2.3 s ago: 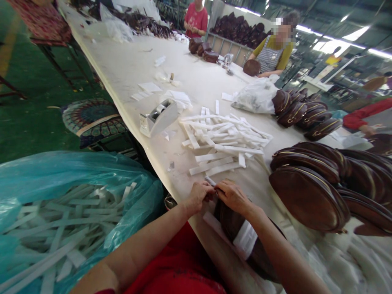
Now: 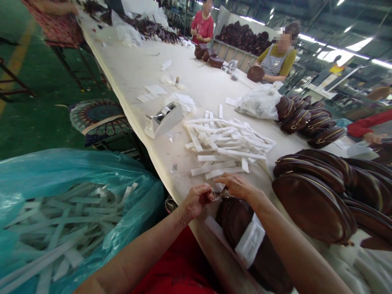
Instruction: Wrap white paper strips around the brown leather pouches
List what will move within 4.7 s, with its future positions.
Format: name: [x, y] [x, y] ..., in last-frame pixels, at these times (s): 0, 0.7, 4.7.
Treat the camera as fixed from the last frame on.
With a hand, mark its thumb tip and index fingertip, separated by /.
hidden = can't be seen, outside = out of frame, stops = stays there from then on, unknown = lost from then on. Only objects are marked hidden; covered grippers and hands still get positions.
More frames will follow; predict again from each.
brown oval leather pouch: [312, 207] [312, 207] [337, 205]
right hand: [228, 187]/[214, 184] [234, 186]/[230, 190] [319, 206]/[326, 198]

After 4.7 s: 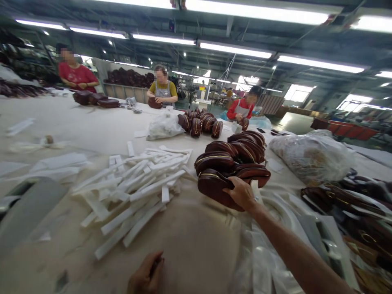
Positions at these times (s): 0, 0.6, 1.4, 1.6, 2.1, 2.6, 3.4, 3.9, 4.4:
brown oval leather pouch: [222, 189] [185, 273] [194, 261] outside [188, 285] [180, 280] [179, 278] [184, 279] [183, 280]
narrow white foam strip: hidden hidden hidden hidden hidden hidden [182, 208] [184, 256] [184, 260]
right hand: [225, 189]/[224, 181] [192, 279]/[183, 261] outside/[199, 270] [204, 293]/[196, 269] [205, 273]/[192, 259] [168, 203]/[173, 203] [208, 230]/[203, 218] [221, 246]/[208, 245] [212, 264]/[204, 246]

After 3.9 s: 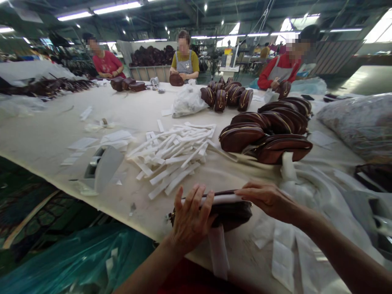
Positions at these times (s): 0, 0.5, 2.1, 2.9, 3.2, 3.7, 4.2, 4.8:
brown oval leather pouch: [213, 212] [212, 215] [214, 215] [216, 215] [216, 214] [214, 215] [214, 215] [220, 227]
narrow white foam strip: [213, 199] [212, 203] [210, 202] [209, 204] [209, 204] [208, 205] [209, 205] [218, 214]
wide white paper strip: hidden hidden hidden hidden hidden [281, 242] [283, 227] [239, 174]
left hand: [215, 210]/[212, 194] [210, 215]/[211, 202] [202, 208]/[207, 194] [212, 209]/[211, 197] [211, 209]/[210, 197] [212, 211]/[210, 197] [211, 211]/[210, 198] [219, 221]/[218, 204]
right hand: [246, 196]/[233, 196] [237, 209]/[230, 196] outside [267, 194]/[267, 195] [280, 186]/[280, 190] [277, 193]/[279, 189] [282, 185]/[282, 189] [238, 188]/[241, 186]

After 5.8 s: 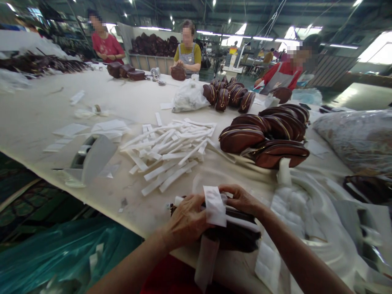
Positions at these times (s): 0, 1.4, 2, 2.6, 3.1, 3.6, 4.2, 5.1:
brown oval leather pouch: [219, 227] [222, 215] [220, 211] [221, 210] [220, 211] [221, 214] [221, 211] [217, 209]
narrow white foam strip: [217, 215] [225, 167] [223, 183] [220, 178] hidden hidden hidden [216, 182]
wide white paper strip: [214, 204] hidden hidden [226, 181] [222, 173] [221, 182] [219, 195] [218, 197]
left hand: [214, 218]/[217, 212] [212, 183]/[209, 172] [223, 192]/[218, 189] [221, 192]/[216, 190] [219, 191]/[213, 189] [219, 191]/[214, 189] [214, 191]/[216, 189] [209, 227]/[220, 209]
right hand: [219, 202]/[214, 199] [230, 218]/[218, 210] unknown

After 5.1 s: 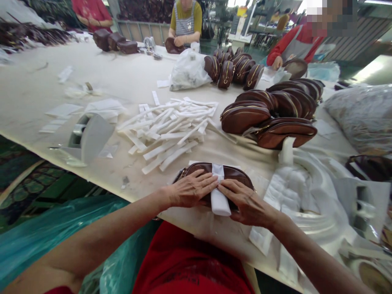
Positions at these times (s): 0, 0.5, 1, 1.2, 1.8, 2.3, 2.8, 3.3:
left hand: [208, 201]/[219, 185] [206, 197]/[216, 190] [203, 198]/[218, 194] [201, 194]/[216, 192] [198, 187]/[208, 184] [194, 182]/[202, 177] [189, 185]/[204, 181] [215, 205]/[223, 187]
right hand: [229, 208]/[214, 186] [227, 200]/[214, 191] [224, 200]/[214, 192] [227, 200]/[214, 190] [229, 199]/[215, 182] [226, 197]/[215, 182] stops

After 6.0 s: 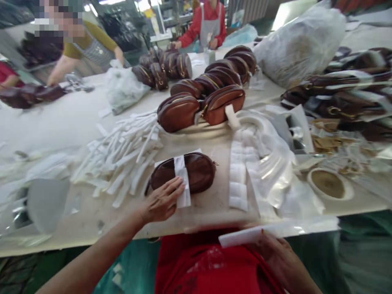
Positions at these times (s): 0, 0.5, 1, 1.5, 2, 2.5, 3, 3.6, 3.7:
wide white paper strip: [180, 167] [177, 168] [176, 168] [175, 169] [175, 170] [176, 172] [180, 173] [175, 178] [175, 178]
narrow white foam strip: [254, 235] [191, 197] [181, 192] stops
left hand: [173, 201]/[186, 186] [172, 191]/[183, 183] [174, 196]/[182, 185] [175, 195]/[182, 186] [174, 200]/[181, 189] [182, 196]/[183, 190] stops
right hand: [261, 234]/[250, 232] [177, 206]/[180, 208] [176, 202]/[177, 201] [193, 198]/[182, 191] [192, 198]/[179, 193] [196, 202]/[183, 195] [201, 214]/[188, 209] [194, 230]/[179, 231] [195, 231]/[181, 233]

